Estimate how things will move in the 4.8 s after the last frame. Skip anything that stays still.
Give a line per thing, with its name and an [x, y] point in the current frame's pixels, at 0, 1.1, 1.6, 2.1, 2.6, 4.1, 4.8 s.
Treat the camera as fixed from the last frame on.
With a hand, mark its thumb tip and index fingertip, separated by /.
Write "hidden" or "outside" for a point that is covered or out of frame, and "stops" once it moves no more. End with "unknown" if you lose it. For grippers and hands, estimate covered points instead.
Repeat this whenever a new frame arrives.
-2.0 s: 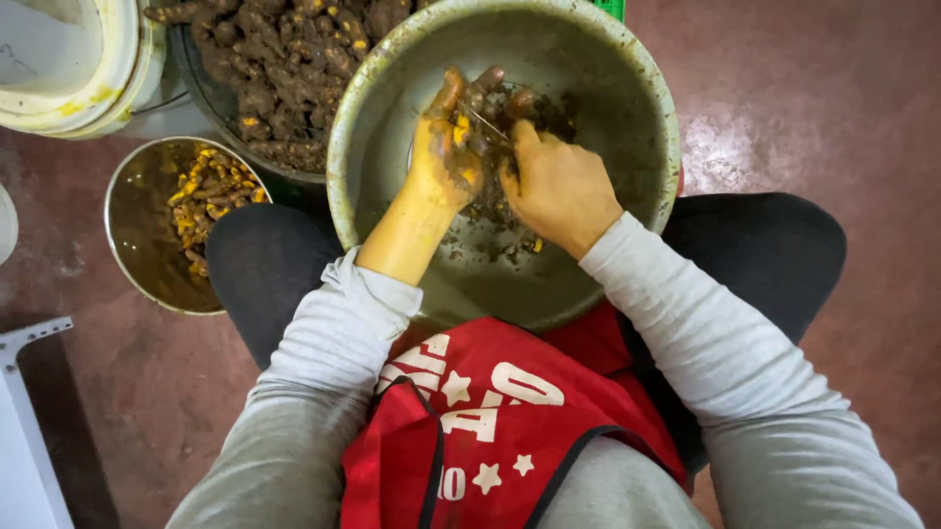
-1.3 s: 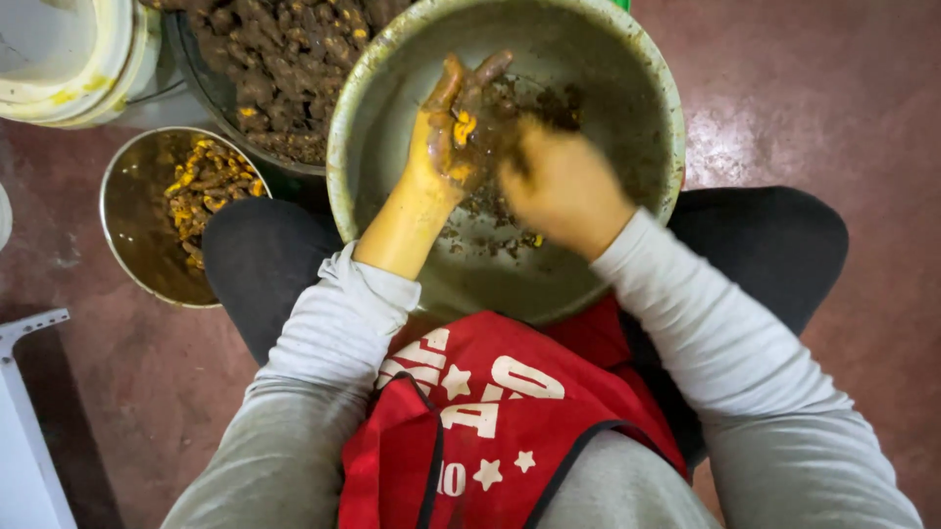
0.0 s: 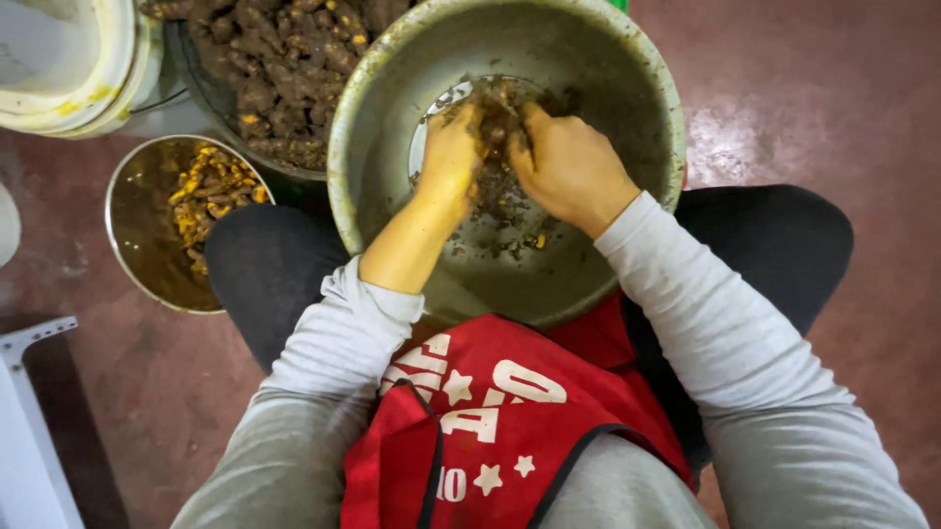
small knife: hidden [490, 132] [499, 91] [496, 124] [496, 140] [503, 142] [499, 150]
muddy turmeric root: [490, 125] [476, 112] [484, 116] [462, 111] [466, 111] [482, 125] [486, 131]
left hand: [484, 85]/[501, 112] [468, 76]/[498, 90] [470, 68]/[484, 102] [456, 62]/[492, 72] [459, 67]/[488, 76] [497, 80]/[516, 84] [501, 98]/[511, 86]
right hand: [511, 129]/[528, 133] [473, 156]/[514, 140] [479, 154]/[524, 121] [480, 160]/[512, 141] [501, 166]/[526, 163] [493, 167]/[529, 156] [492, 176]/[533, 156]

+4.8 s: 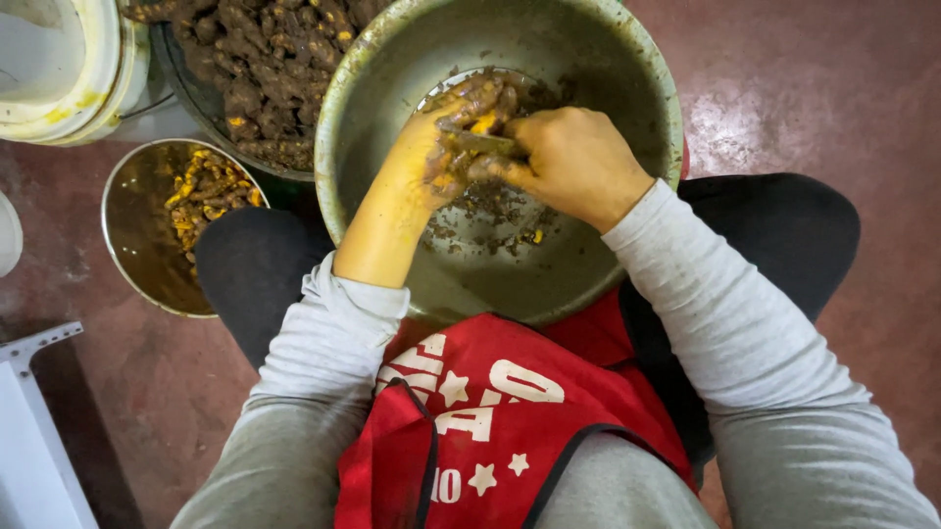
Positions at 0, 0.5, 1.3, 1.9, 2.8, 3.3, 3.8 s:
small knife: [494, 144] [491, 140] [515, 95] [485, 81] [501, 101] [489, 105] [483, 110]
muddy turmeric root: [479, 125] [470, 121] [465, 118] [468, 111] [469, 107] [457, 115] [457, 120]
left hand: [494, 90]/[504, 77] [486, 87]/[502, 71] [475, 89]/[485, 69] [433, 57]/[474, 74] [410, 60]/[493, 34] [400, 42]/[483, 62] [385, 47]/[500, 51]
right hand: [487, 170]/[529, 149] [492, 161]/[526, 142] [529, 108]/[548, 105] [472, 140]/[513, 115] [483, 122]/[495, 136] [471, 155]/[504, 110] [469, 152]/[502, 111]

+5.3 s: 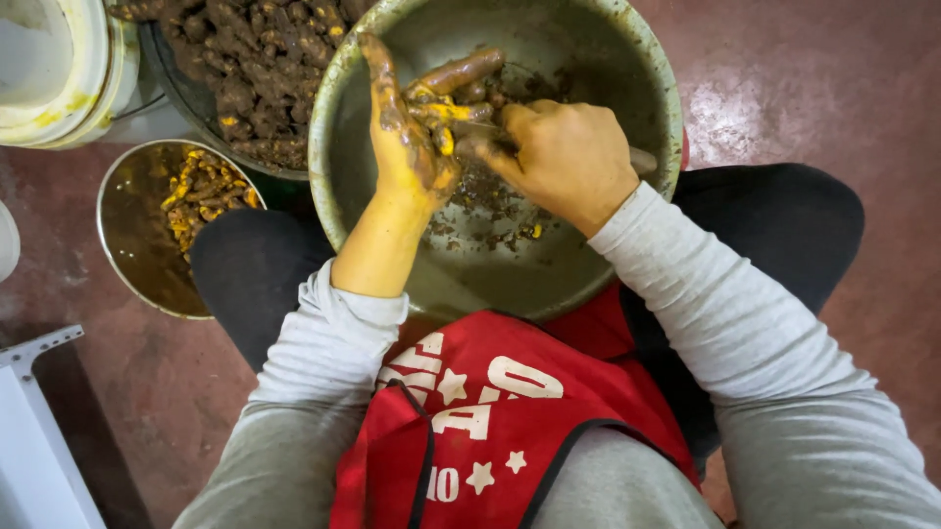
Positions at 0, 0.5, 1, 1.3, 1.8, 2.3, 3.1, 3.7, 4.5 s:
small knife: [488, 132] [496, 124] [514, 96] [498, 109] [496, 117] [498, 125] [499, 127] [496, 134] [501, 138]
muddy turmeric root: [448, 118] [462, 120] [462, 117] [470, 123] [474, 129] [475, 121] stops
left hand: [365, 43]/[496, 59] [406, 30]/[511, 62] [465, 47]/[495, 67] [470, 47]/[485, 68] [489, 60]/[518, 77] [480, 69]/[491, 85] [452, 54]/[475, 93] [464, 53]/[488, 90] [483, 138]/[473, 78]
right hand: [479, 150]/[527, 136] [474, 155]/[523, 110] [488, 151]/[550, 101] [468, 168]/[519, 102] [465, 182]/[527, 146] [473, 161]/[513, 143] [469, 149]/[507, 146] [479, 155]/[525, 144] [496, 156]/[533, 137]

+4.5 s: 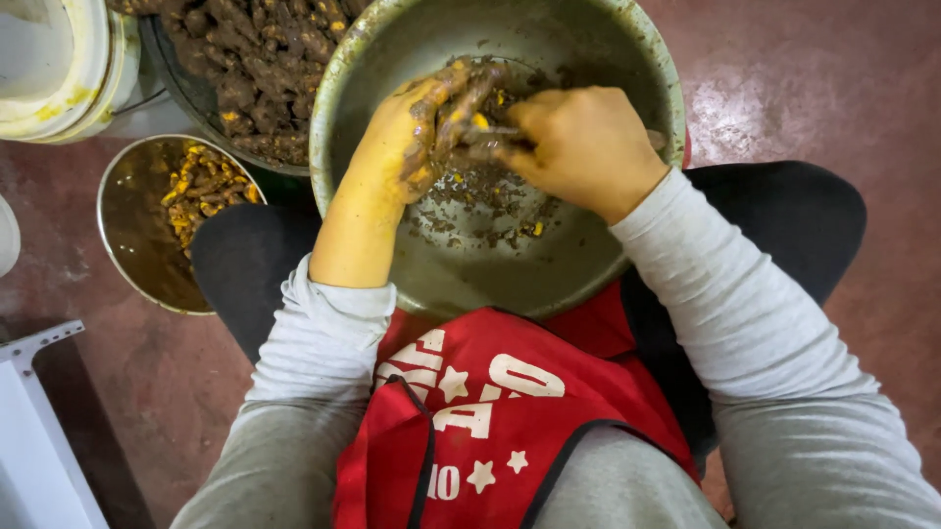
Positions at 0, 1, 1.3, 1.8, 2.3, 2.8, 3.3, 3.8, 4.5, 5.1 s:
small knife: [500, 134] [530, 81] [511, 103] [542, 94] [516, 87] [510, 95] [507, 109] [503, 100] [516, 103] [494, 118]
muddy turmeric root: [470, 113] [497, 97] [485, 97] [500, 85] [479, 69] [493, 81] [489, 87] [494, 88] [473, 94] [477, 98]
left hand: [482, 134]/[472, 73] [474, 107]/[488, 43] [483, 80]/[494, 46] [456, 51]/[472, 47] [468, 55]/[490, 39] [484, 72]/[499, 58] [477, 65]/[497, 53] [483, 66]/[498, 54] [473, 51]/[482, 55] [470, 59]/[486, 79]
right hand: [496, 152]/[532, 133] [532, 118]/[548, 106] [485, 164]/[526, 101] [493, 134]/[493, 96] [511, 102]/[522, 94] [496, 127]/[526, 115] [494, 136]/[529, 128] [482, 140]/[529, 126] [485, 125]/[540, 108] [473, 136]/[521, 127]

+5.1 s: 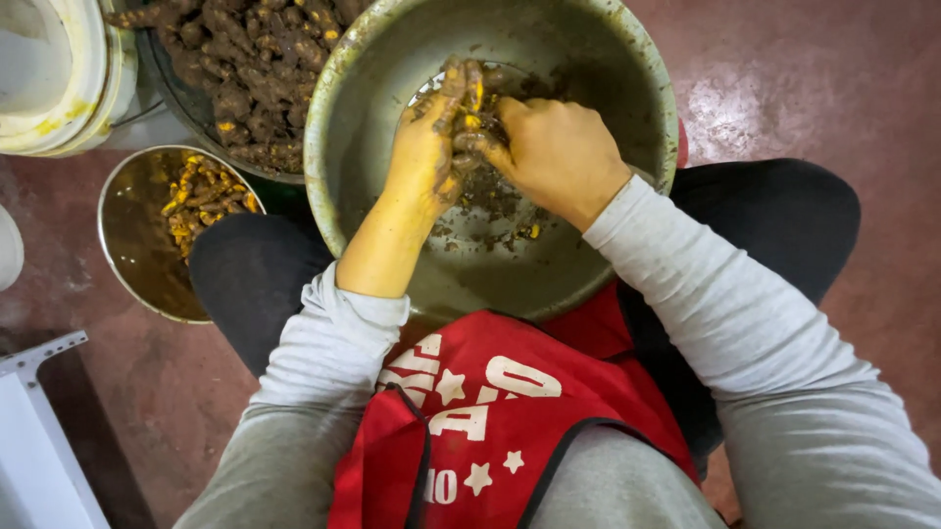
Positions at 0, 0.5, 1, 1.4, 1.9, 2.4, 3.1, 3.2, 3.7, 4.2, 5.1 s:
small knife: [490, 122] [495, 111] [493, 123] [510, 89] [499, 84] [482, 116] [473, 128] [457, 151] [460, 144] [471, 125] [457, 155]
muddy turmeric root: [472, 103] [473, 99] [476, 106] [476, 101] [470, 99] [461, 96] [444, 104] [440, 105] [435, 104] [433, 99] [434, 107]
left hand: [464, 64]/[481, 84] [463, 63]/[488, 73] [464, 69]/[489, 81] [445, 51]/[473, 66] [453, 64]/[476, 85] [434, 51]/[478, 66] [425, 46]/[447, 85] [423, 50]/[456, 74] [426, 51]/[440, 72] [410, 45]/[432, 73] [426, 53]/[453, 75]
right hand: [469, 141]/[517, 130] [468, 133]/[517, 111] [476, 148]/[519, 156] [462, 159]/[518, 122] [470, 139]/[520, 107] [484, 135]/[511, 122] [478, 149]/[507, 141] [471, 168]/[495, 163] [468, 169]/[496, 157] [475, 158]/[502, 148] [463, 180]/[489, 167]

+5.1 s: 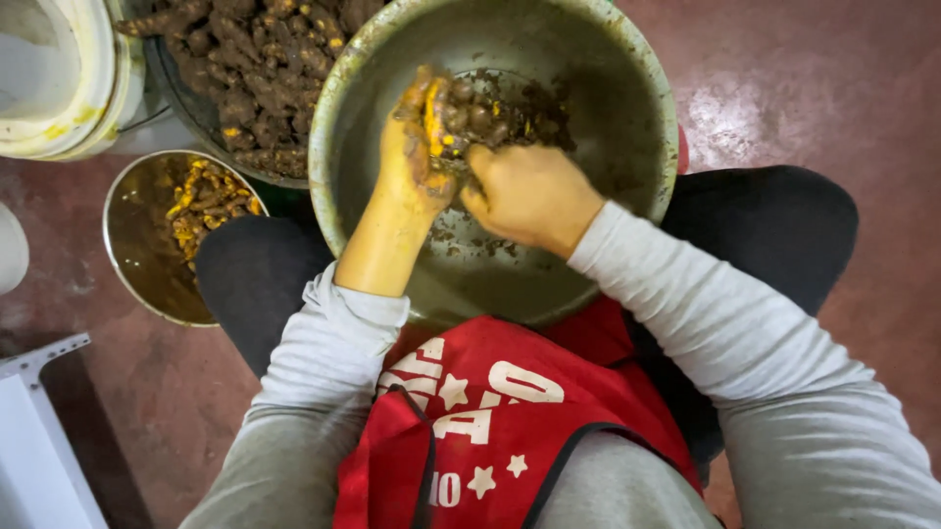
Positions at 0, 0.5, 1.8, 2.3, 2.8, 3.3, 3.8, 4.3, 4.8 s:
small knife: [459, 163] [472, 122] [492, 104] [496, 104] [504, 94] [479, 118] [474, 127] [492, 85] [481, 124]
muddy turmeric root: [437, 116] [447, 119] [469, 116] [472, 114] [463, 114] [455, 115] stops
left hand: [429, 63]/[456, 85] [423, 97]/[452, 55] [445, 67]/[482, 92] [438, 68]/[464, 90] [435, 62]/[466, 97] [439, 69]/[445, 112] [448, 74]/[468, 99] [460, 66]/[483, 97] [454, 66]/[464, 79]
right hand: [465, 188]/[491, 175] [477, 144]/[499, 129] [494, 138]/[515, 123] [493, 139]/[519, 131] [510, 128]/[531, 125] [479, 148]/[502, 135] [480, 152]/[503, 151] [498, 124]/[518, 122] [485, 152]/[506, 151]

